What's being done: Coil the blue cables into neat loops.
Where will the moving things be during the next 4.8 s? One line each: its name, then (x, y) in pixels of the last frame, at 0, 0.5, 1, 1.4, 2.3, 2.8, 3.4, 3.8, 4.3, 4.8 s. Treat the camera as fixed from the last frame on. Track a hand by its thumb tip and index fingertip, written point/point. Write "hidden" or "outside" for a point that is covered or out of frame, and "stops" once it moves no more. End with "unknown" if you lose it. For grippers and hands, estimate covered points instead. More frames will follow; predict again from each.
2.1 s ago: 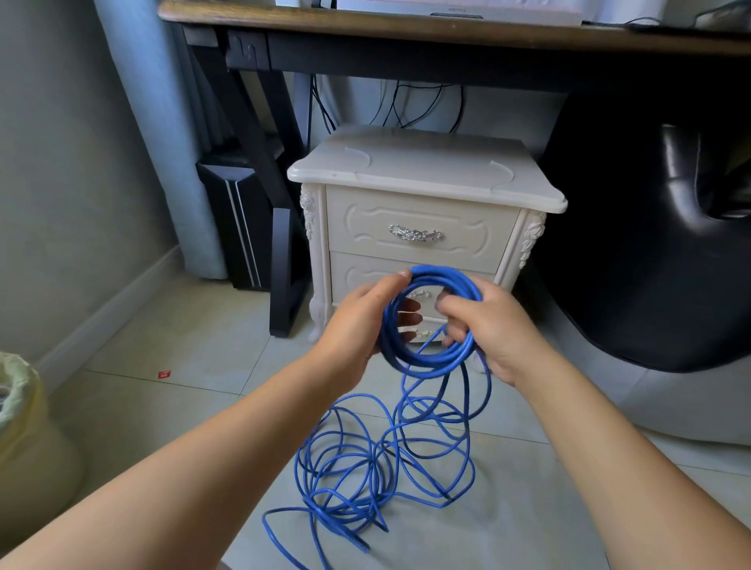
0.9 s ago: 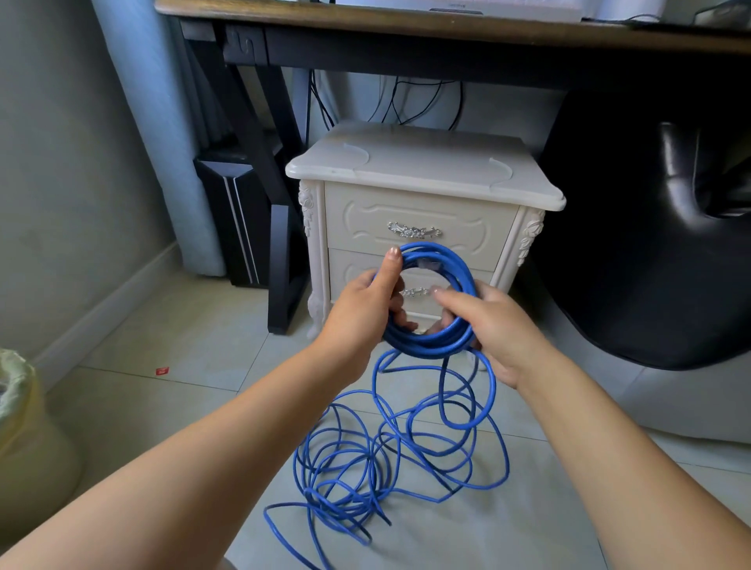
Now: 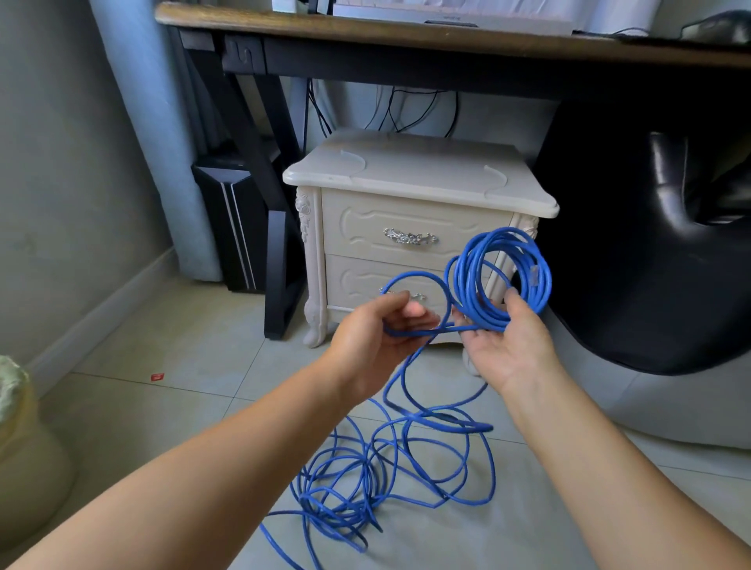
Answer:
blue network cable: (487, 317) (421, 353) (401, 381) (402, 382) (415, 360) (404, 378) (410, 355) (429, 346) (472, 334) (405, 385)
left hand: (408, 301)/(424, 317) (384, 285)/(415, 283) (398, 328)/(395, 317) (377, 326)/(369, 304) (396, 313)/(390, 306) (399, 329)/(408, 312) (395, 291)/(397, 289) (436, 377)/(441, 359) (426, 318)/(436, 298) (406, 313)/(444, 294)
right hand: (501, 285)/(484, 286) (429, 296)/(435, 304) (401, 315)/(407, 311) (425, 318)/(414, 302) (418, 306)/(423, 305) (411, 329)/(417, 315) (416, 308)/(425, 299) (449, 290)/(447, 282) (489, 310)/(496, 306) (430, 330)/(416, 316)

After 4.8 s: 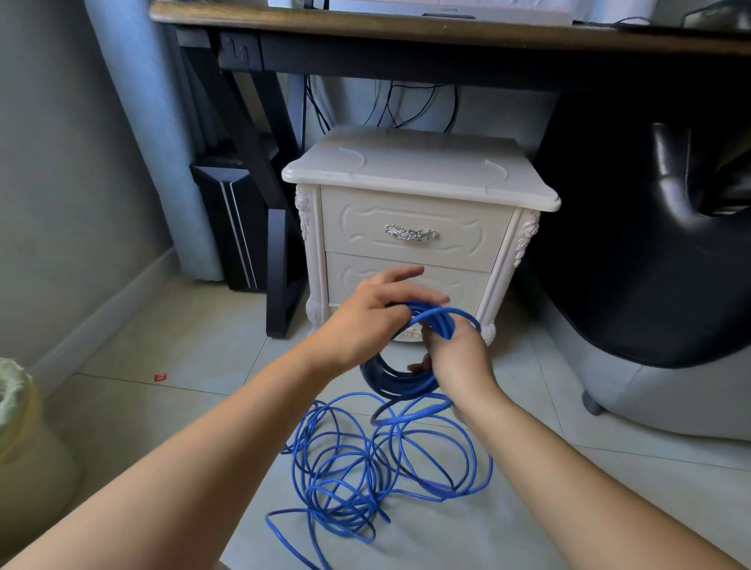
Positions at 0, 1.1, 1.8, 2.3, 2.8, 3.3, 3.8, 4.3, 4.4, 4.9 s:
blue network cable: (408, 382) (376, 323) (420, 359) (407, 351) (418, 351) (404, 365) (401, 348) (418, 373) stops
left hand: (408, 310)/(446, 290) (350, 268)/(358, 269) (406, 316)/(408, 258) (379, 281)/(393, 272) (411, 305)/(405, 304) (389, 311)/(406, 298) (377, 281)/(389, 275) (412, 327)/(415, 299) (433, 322)/(424, 298) (403, 322)/(412, 309)
right hand: (433, 327)/(418, 313) (393, 319)/(423, 242) (433, 300)/(440, 306) (398, 314)/(412, 290) (433, 309)/(438, 300) (409, 322)/(404, 297) (414, 314)/(416, 288) (423, 336)/(429, 333) (430, 334)/(434, 331) (429, 340)/(428, 326)

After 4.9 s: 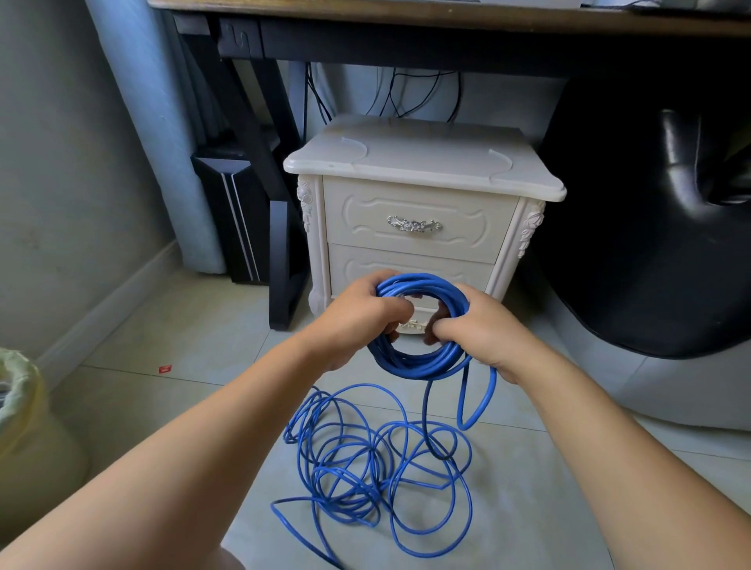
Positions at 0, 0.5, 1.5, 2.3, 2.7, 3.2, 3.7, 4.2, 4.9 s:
blue network cable: (418, 364) (459, 317) (414, 364) (405, 362) (403, 366) (407, 354) (412, 326) (431, 343) (410, 348)
left hand: (407, 312)/(416, 299) (467, 355)/(429, 321) (381, 244)/(418, 299) (389, 330)/(414, 300) (405, 342)/(411, 304) (396, 290)/(403, 289) (384, 269)/(390, 273) (423, 307)/(416, 255) (398, 276)/(399, 279)
right hand: (433, 330)/(432, 317) (471, 299)/(468, 300) (428, 323)/(431, 317) (411, 318)/(427, 299) (421, 316)/(438, 303) (409, 308)/(423, 287) (404, 297)/(425, 284) (461, 289)/(461, 285) (414, 287)/(427, 269)

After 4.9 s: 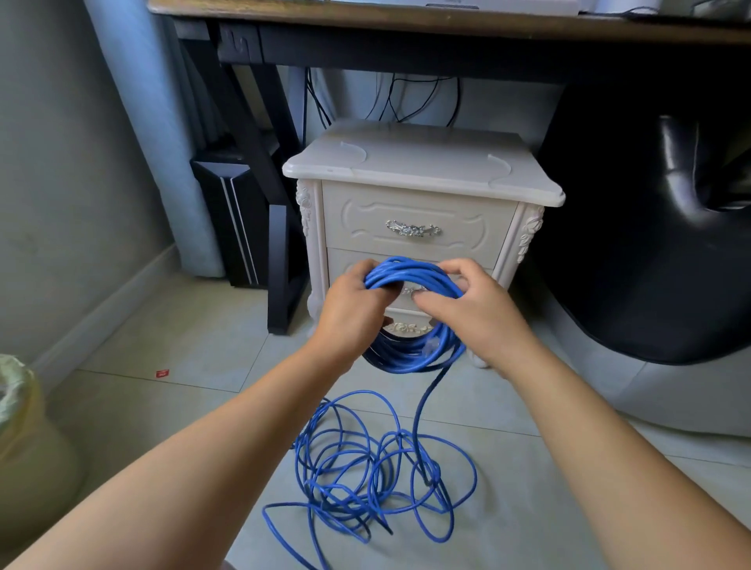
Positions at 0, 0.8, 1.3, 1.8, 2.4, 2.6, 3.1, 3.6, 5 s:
blue network cable: (408, 355) (394, 332) (425, 351) (408, 373) (406, 350) (416, 348) (416, 374) (414, 343) (455, 335)
left hand: (397, 282)/(398, 285) (359, 263)/(368, 265) (417, 302)/(405, 268) (400, 316)/(413, 295) (375, 280)/(386, 276) (384, 287)/(391, 277) (407, 342)/(426, 296) (394, 284)/(399, 279) (409, 296)/(406, 320)
right hand: (412, 293)/(426, 275) (396, 286)/(421, 273) (438, 300)/(435, 287) (409, 324)/(408, 276) (406, 324)/(418, 295) (409, 310)/(425, 292) (432, 333)/(429, 319) (414, 313)/(425, 294) (462, 319)/(461, 310)

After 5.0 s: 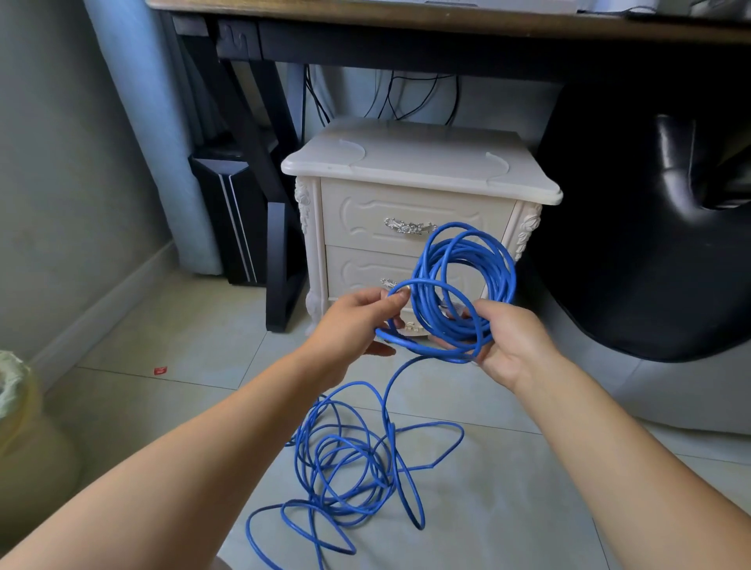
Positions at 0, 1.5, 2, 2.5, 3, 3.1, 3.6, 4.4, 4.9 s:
blue network cable: (453, 331) (454, 337) (455, 336) (418, 345) (392, 345) (400, 349) (426, 353) (398, 346) (400, 393)
left hand: (407, 292)/(404, 316) (433, 305)/(441, 283) (453, 319)/(424, 257) (431, 298)/(422, 296) (387, 309)/(389, 312) (395, 308)/(394, 317) (419, 315)/(410, 311) (382, 291)/(378, 280) (387, 321)/(396, 316)
right hand: (459, 316)/(459, 307) (463, 326)/(457, 311) (461, 328)/(457, 313) (426, 327)/(429, 314) (388, 307)/(407, 328) (413, 294)/(424, 315) (447, 265)/(446, 296) (443, 242)/(392, 266) (443, 262)/(421, 292)

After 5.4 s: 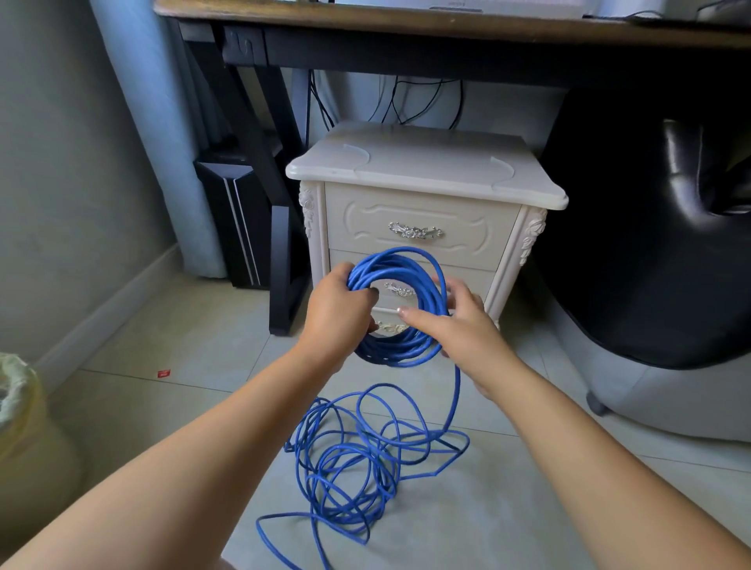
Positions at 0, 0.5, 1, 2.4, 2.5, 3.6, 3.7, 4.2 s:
blue network cable: (399, 350) (422, 357) (419, 376) (407, 380) (412, 378) (411, 384) (411, 383) (398, 344)
left hand: (365, 291)/(370, 285) (423, 318)/(405, 302) (400, 324)/(424, 295) (396, 322)/(415, 301) (398, 315)/(409, 305) (410, 335)/(412, 311) (410, 329)/(406, 317) (381, 290)/(378, 294)
right hand: (398, 306)/(417, 286) (440, 307)/(441, 296) (422, 318)/(422, 294) (415, 326)/(418, 297) (417, 324)/(423, 296) (423, 334)/(412, 293) (424, 335)/(417, 287) (401, 320)/(417, 300)

